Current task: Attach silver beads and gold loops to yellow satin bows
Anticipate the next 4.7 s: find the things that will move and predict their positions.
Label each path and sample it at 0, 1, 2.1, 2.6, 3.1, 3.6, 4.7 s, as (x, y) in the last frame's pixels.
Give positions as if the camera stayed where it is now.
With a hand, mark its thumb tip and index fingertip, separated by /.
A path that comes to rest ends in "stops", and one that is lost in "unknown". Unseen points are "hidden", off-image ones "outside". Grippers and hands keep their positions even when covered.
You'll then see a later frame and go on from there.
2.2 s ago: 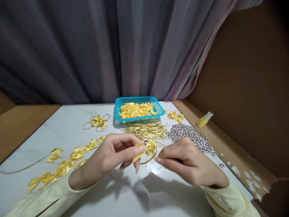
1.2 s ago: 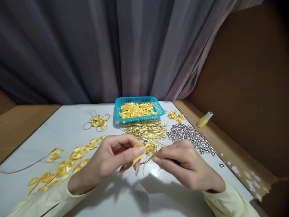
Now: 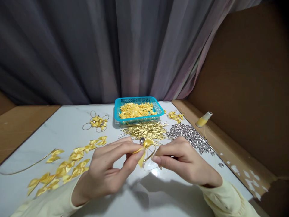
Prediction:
yellow satin bow with silver bead and gold loop: (144, 147) (147, 154) (151, 156) (148, 156) (145, 150) (146, 167) (148, 162)
sewing needle with thin yellow thread: (151, 157) (153, 163) hidden hidden hidden hidden hidden
left hand: (138, 153)/(146, 154) (145, 150)/(140, 164) (148, 156)/(142, 166) (149, 157)/(146, 169) (146, 151)/(144, 162) (150, 159)/(144, 173) (148, 157)/(144, 171)
right hand: (154, 160)/(159, 174) (158, 166)/(175, 182) (157, 165)/(171, 181) (151, 164)/(156, 175) (160, 154)/(160, 145) (151, 158)/(157, 166) (148, 155)/(157, 163)

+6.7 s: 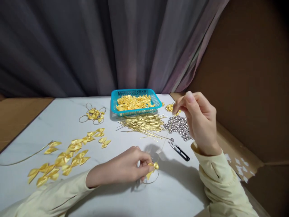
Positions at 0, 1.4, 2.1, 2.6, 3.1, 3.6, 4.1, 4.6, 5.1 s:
yellow satin bow with silver bead and gold loop: (152, 169) (148, 153) (147, 153) (147, 149) (147, 147) (147, 150) (146, 152) (146, 152) (145, 148)
sewing needle with thin yellow thread: (186, 96) hidden hidden (156, 146) (149, 153) hidden hidden hidden (152, 154)
left hand: (152, 165)/(145, 178) (148, 151)/(147, 162) (147, 152)/(141, 165) (148, 148)/(144, 161) (147, 147)/(141, 161) (144, 151)/(141, 163) (144, 155)/(142, 163) (146, 151)/(141, 164) (145, 149)/(140, 163)
right hand: (189, 97)/(183, 110) (150, 154)/(158, 154) (154, 156)/(150, 155) (159, 147)/(161, 148) (149, 156)/(150, 157) (154, 152)/(155, 159) (156, 153)/(156, 158) (155, 153)/(157, 159) (154, 155)/(158, 153)

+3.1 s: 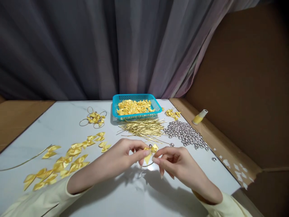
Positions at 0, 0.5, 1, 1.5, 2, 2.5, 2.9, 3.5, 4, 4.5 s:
yellow satin bow with silver bead and gold loop: (151, 151) (150, 154) (149, 156) (150, 156) (148, 152) (145, 150) (143, 145) (139, 139) (144, 141) (147, 143)
sewing needle with thin yellow thread: (153, 157) hidden hidden hidden (156, 159) (180, 134) (181, 136) (183, 141) (186, 145) (149, 152)
left hand: (150, 151)/(145, 165) (148, 155)/(144, 167) (147, 159)/(145, 167) (149, 156)/(145, 169) (148, 153)/(143, 168) (144, 149)/(139, 161) (140, 145)/(136, 156) (134, 144)/(134, 151) (142, 141)/(140, 151) (147, 143)/(146, 155)
right hand: (153, 161)/(153, 162) (158, 157)/(158, 164) (159, 157)/(159, 163) (159, 158)/(160, 164) (157, 160)/(161, 157) (184, 135)/(183, 127) (182, 143)/(178, 134) (178, 151)/(172, 142) (184, 145)/(183, 148) (151, 155)/(149, 162)

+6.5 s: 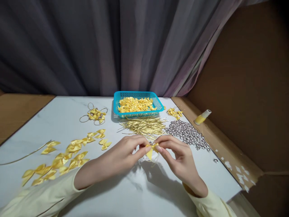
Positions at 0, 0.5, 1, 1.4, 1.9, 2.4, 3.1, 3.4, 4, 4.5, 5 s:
yellow satin bow with silver bead and gold loop: (151, 149) (150, 157) (150, 158) (150, 158) (147, 144) (146, 140) (151, 141) (150, 141) (152, 144) stops
sewing needle with thin yellow thread: hidden hidden hidden hidden (179, 140) (159, 169) (153, 151) (154, 152) (155, 154) (157, 149) (159, 151)
left hand: (152, 147)/(147, 157) (152, 153)/(147, 162) (152, 155)/(148, 164) (151, 155)/(148, 164) (147, 144)/(144, 151) (144, 141)/(141, 149) (150, 141)/(147, 149) (149, 142)/(147, 149) (150, 144)/(149, 152) stops
right hand: (160, 149)/(156, 153) (159, 157)/(154, 160) (160, 157)/(155, 160) (160, 156)/(155, 161) (187, 142)/(183, 145) (165, 172)/(165, 184) (155, 154)/(158, 168) (157, 154)/(159, 166) (159, 157)/(158, 167) (161, 154)/(161, 164) (165, 155)/(163, 163)

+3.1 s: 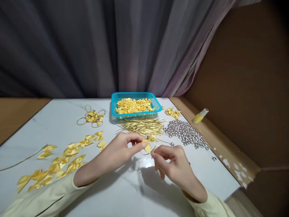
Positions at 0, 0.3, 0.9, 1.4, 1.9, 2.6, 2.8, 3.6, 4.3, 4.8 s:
sewing needle with thin yellow thread: (151, 152) (152, 153) (153, 155) (155, 150) (157, 151) (153, 154) (153, 154) (153, 150) hidden hidden
left hand: (148, 142)/(145, 150) (147, 143)/(146, 151) (148, 146)/(147, 154) (147, 144)/(146, 152) (148, 145)/(145, 154) (149, 144)/(148, 154) (149, 146)/(149, 154) (149, 142)/(149, 151) (150, 144)/(149, 154) (150, 146)/(152, 154)
right hand: (154, 155)/(156, 169) (155, 155)/(157, 167) (157, 157)/(157, 168) (159, 155)/(159, 165) (164, 156)/(161, 163) (157, 159)/(158, 169) (158, 158)/(158, 169) (158, 153)/(156, 160) (159, 150)/(155, 156) (155, 150)/(155, 158)

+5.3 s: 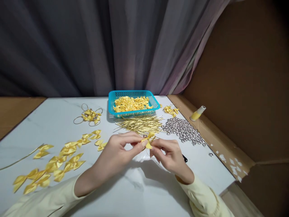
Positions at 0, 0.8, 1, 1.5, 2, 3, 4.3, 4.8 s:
yellow satin bow with silver bead and gold loop: (148, 140) (146, 135) (145, 135) (147, 138) stops
left hand: (146, 142)/(148, 150) (145, 138)/(145, 143) (144, 136)/(144, 141) (146, 139)/(147, 146) (148, 141)/(146, 149) (147, 138)/(144, 150) (148, 140)/(146, 148) (148, 140)/(147, 149)

